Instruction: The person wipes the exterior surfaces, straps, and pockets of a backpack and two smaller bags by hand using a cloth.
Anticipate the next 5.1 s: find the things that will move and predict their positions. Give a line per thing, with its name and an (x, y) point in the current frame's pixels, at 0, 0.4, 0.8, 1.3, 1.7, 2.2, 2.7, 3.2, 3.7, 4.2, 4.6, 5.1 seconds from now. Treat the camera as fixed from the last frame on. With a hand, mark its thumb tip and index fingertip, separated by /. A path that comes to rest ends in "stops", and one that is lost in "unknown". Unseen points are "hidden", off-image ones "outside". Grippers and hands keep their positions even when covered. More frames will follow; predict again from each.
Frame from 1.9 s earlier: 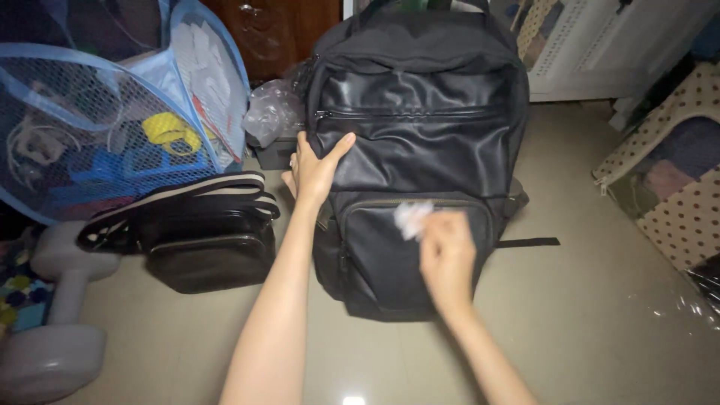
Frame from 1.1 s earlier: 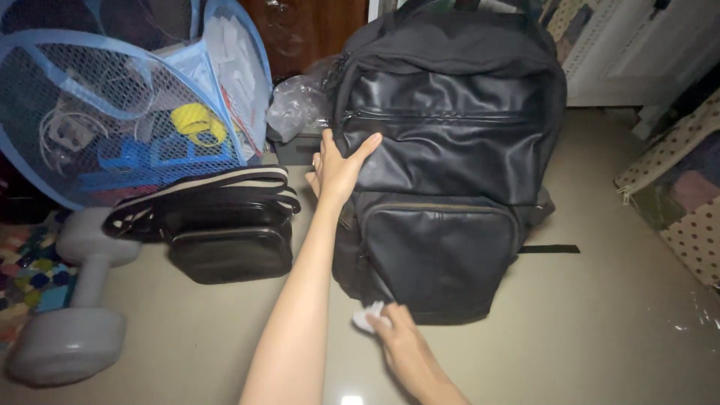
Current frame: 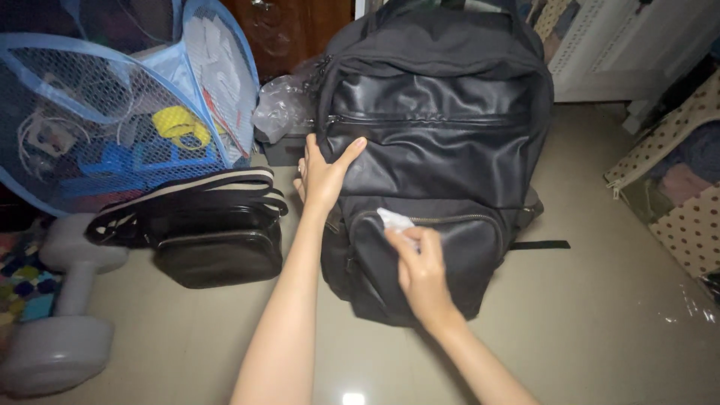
small white cloth: (395, 223) (395, 245) (409, 260) (428, 277) (494, 300) (411, 307) (466, 282) (450, 251) (463, 233) (394, 221) (346, 308) (375, 306)
right hand: (401, 250)/(384, 236) (411, 263)/(399, 250) (415, 282)/(405, 270) (430, 297)/(426, 282) (481, 315)/(487, 298) (421, 330)/(413, 318) (476, 293)/(471, 280) (454, 270)/(447, 250) (472, 255)/(458, 237) (407, 245)/(387, 238) (363, 321)/(347, 312) (389, 309)/(372, 305)

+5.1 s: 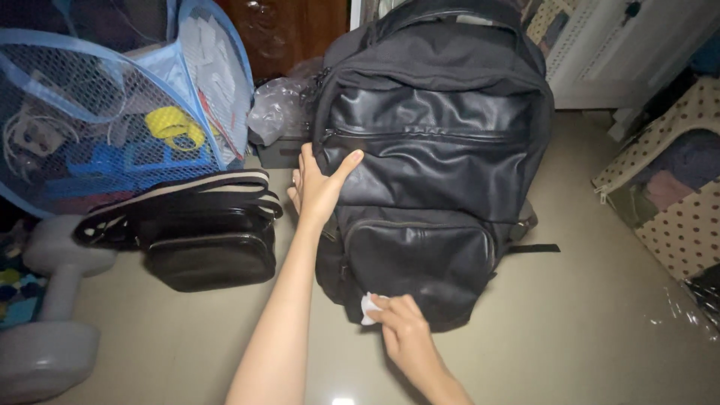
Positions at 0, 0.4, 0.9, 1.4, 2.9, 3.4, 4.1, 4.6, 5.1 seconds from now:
large black backpack: (428, 174) (432, 173) (442, 191) (443, 205) (441, 210) (438, 210) (435, 203) (437, 202) (443, 204)
small white cloth: (370, 308) (424, 271) (445, 272) (460, 293) (407, 255) (375, 252) (350, 274) (388, 260) (413, 245)
left hand: (358, 153)/(318, 145) (359, 157)/(318, 149) (364, 156)/(308, 149) (364, 164)/(311, 152) (363, 174)/(321, 165) stops
right hand: (384, 311)/(367, 307) (434, 284)/(424, 275) (458, 287)/(442, 279) (469, 309)/(457, 305) (418, 280)/(403, 275) (388, 279)/(370, 272) (365, 301)/(347, 285) (402, 279)/(388, 273) (428, 267)/(416, 261)

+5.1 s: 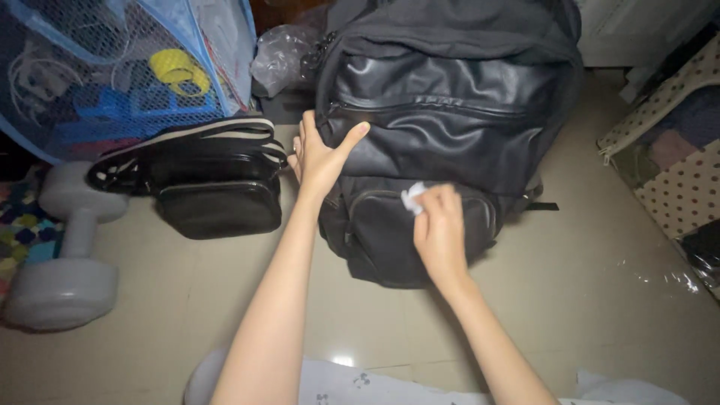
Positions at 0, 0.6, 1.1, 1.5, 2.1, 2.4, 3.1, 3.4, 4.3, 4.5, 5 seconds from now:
large black backpack: (442, 143) (447, 138) (448, 144) (436, 189) stops
small white cloth: (413, 197) (439, 217) (444, 225) (446, 235) (342, 229) (319, 231) (312, 261) (315, 245) (335, 246) (321, 266) (340, 254)
left hand: (368, 123)/(323, 113) (367, 123)/(318, 109) (365, 138)/(314, 126) (345, 214)/(315, 202) (326, 223)/(325, 210) (324, 232)/(328, 218) (312, 235)/(328, 223) (311, 234)/(330, 220) (317, 239)/(326, 229) (318, 243)/(328, 232) (337, 245)/(335, 230)
right hand: (426, 217)/(415, 212) (451, 234)/(438, 230) (447, 232)/(441, 232) (448, 238)/(446, 235) (354, 240)/(345, 234) (326, 237)/(318, 236) (322, 260)/(315, 260) (325, 254)/(318, 254) (349, 252)/(339, 249) (334, 269)/(328, 270) (350, 253)/(343, 245)

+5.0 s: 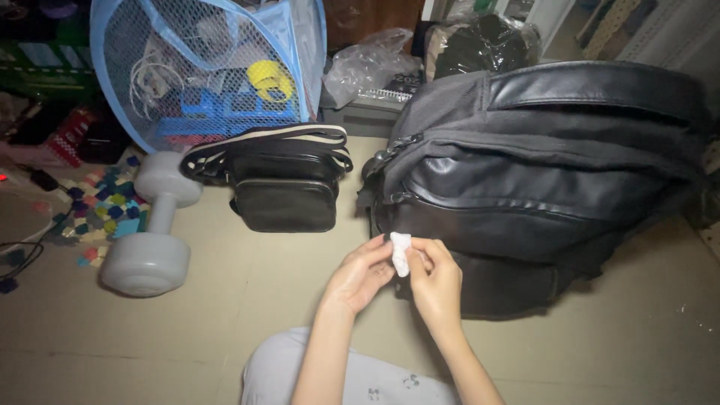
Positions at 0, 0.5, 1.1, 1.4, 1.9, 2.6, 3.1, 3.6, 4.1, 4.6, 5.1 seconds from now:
large black backpack: (529, 191) (529, 191) (529, 191) (529, 191) (534, 195) (567, 185) (602, 203) (642, 251) stops
small white cloth: (401, 253) (401, 212) (384, 240) (400, 244) (504, 272) (487, 272) (470, 271) (467, 262) (464, 269) (433, 283) (441, 287)
left hand: (394, 246)/(389, 234) (412, 252)/(381, 223) (406, 257)/(371, 218) (412, 263)/(388, 225) (426, 257)/(390, 203) (517, 262)/(451, 229) (469, 258)/(442, 238) (419, 243)/(387, 228) (407, 240)/(413, 228) (424, 246)/(433, 252) (416, 244)/(426, 249)
right hand: (410, 252)/(404, 244) (410, 214)/(404, 208) (394, 242)/(392, 247) (406, 245)/(401, 244) (510, 272)/(510, 269) (544, 228)/(542, 216) (486, 267)/(476, 264) (477, 259)/(473, 255) (474, 265)/(468, 264) (438, 288)/(432, 281) (434, 299)/(434, 295)

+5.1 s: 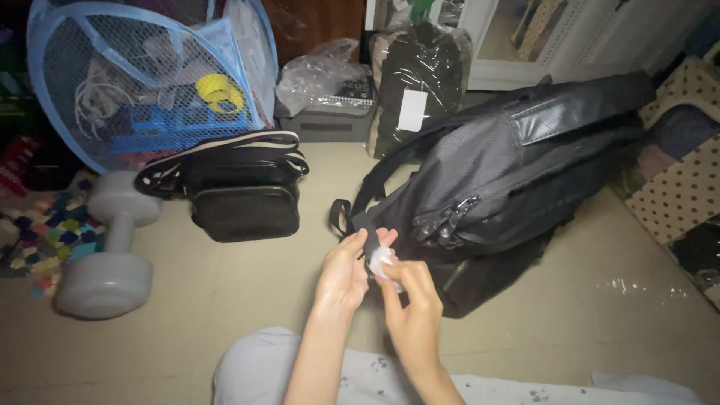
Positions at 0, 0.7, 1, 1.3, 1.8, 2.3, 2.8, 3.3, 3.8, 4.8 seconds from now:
large black backpack: (495, 194) (495, 194) (495, 194) (495, 194) (495, 194) (495, 194) (502, 187) (525, 165) (554, 161) (493, 144)
small white cloth: (382, 263) (401, 268) (378, 266) (402, 262) (364, 297) (381, 301) (465, 246) (471, 245) (505, 263) (518, 244)
left hand: (367, 232)/(377, 236) (370, 242)/(380, 233) (374, 238)/(378, 232) (367, 246)/(367, 242) (358, 238)/(369, 249) (355, 242)/(368, 241) (414, 250)/(380, 186) (457, 208)/(422, 165) (471, 216)/(423, 169) (454, 134)/(422, 149)
right hand: (383, 277)/(381, 274) (394, 276)/(397, 269) (392, 281)/(377, 267) (402, 277)/(399, 263) (373, 305)/(364, 298) (403, 309)/(387, 306) (468, 253)/(469, 240) (498, 302)/(505, 286) (508, 272)/(515, 269) (519, 249)/(522, 248)

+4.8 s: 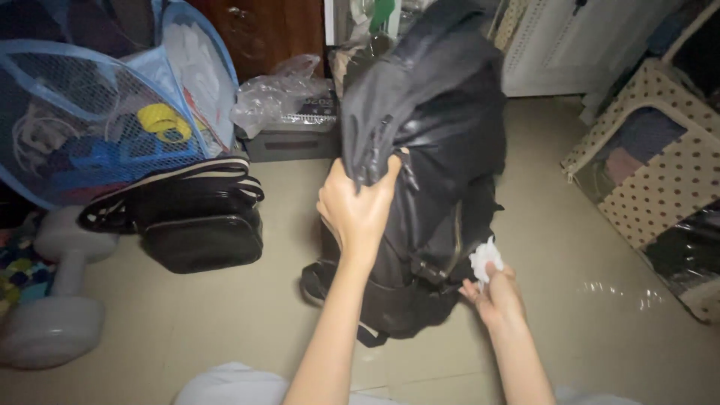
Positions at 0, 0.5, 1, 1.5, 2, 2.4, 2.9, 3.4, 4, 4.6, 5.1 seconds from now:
large black backpack: (416, 180) (347, 188) (343, 171) (366, 163) (364, 159) (376, 159) (375, 155) (379, 156) (382, 165) (387, 170) (386, 169)
small white cloth: (486, 260) (449, 188) (460, 219) (370, 253) (357, 246) (372, 216) (385, 219) (387, 238) (399, 232) (412, 218) (434, 231)
left hand: (392, 162)/(363, 178) (323, 176)/(266, 115) (364, 169)/(340, 109) (376, 148)/(353, 91) (372, 141)/(359, 84) (381, 140)/(377, 79) (388, 141)/(377, 81) (392, 143)/(380, 86) (393, 135)/(380, 76) (396, 135)/(382, 85) (395, 141)/(389, 74)
right hand: (488, 264)/(492, 262) (456, 189)/(463, 189) (473, 226)/(476, 221) (389, 270)/(370, 253) (373, 272)/(355, 249) (384, 234)/(363, 217) (397, 239)/(376, 223) (397, 259)/(373, 247) (423, 246)/(405, 238) (431, 237)/(413, 229) (449, 251)/(435, 245)

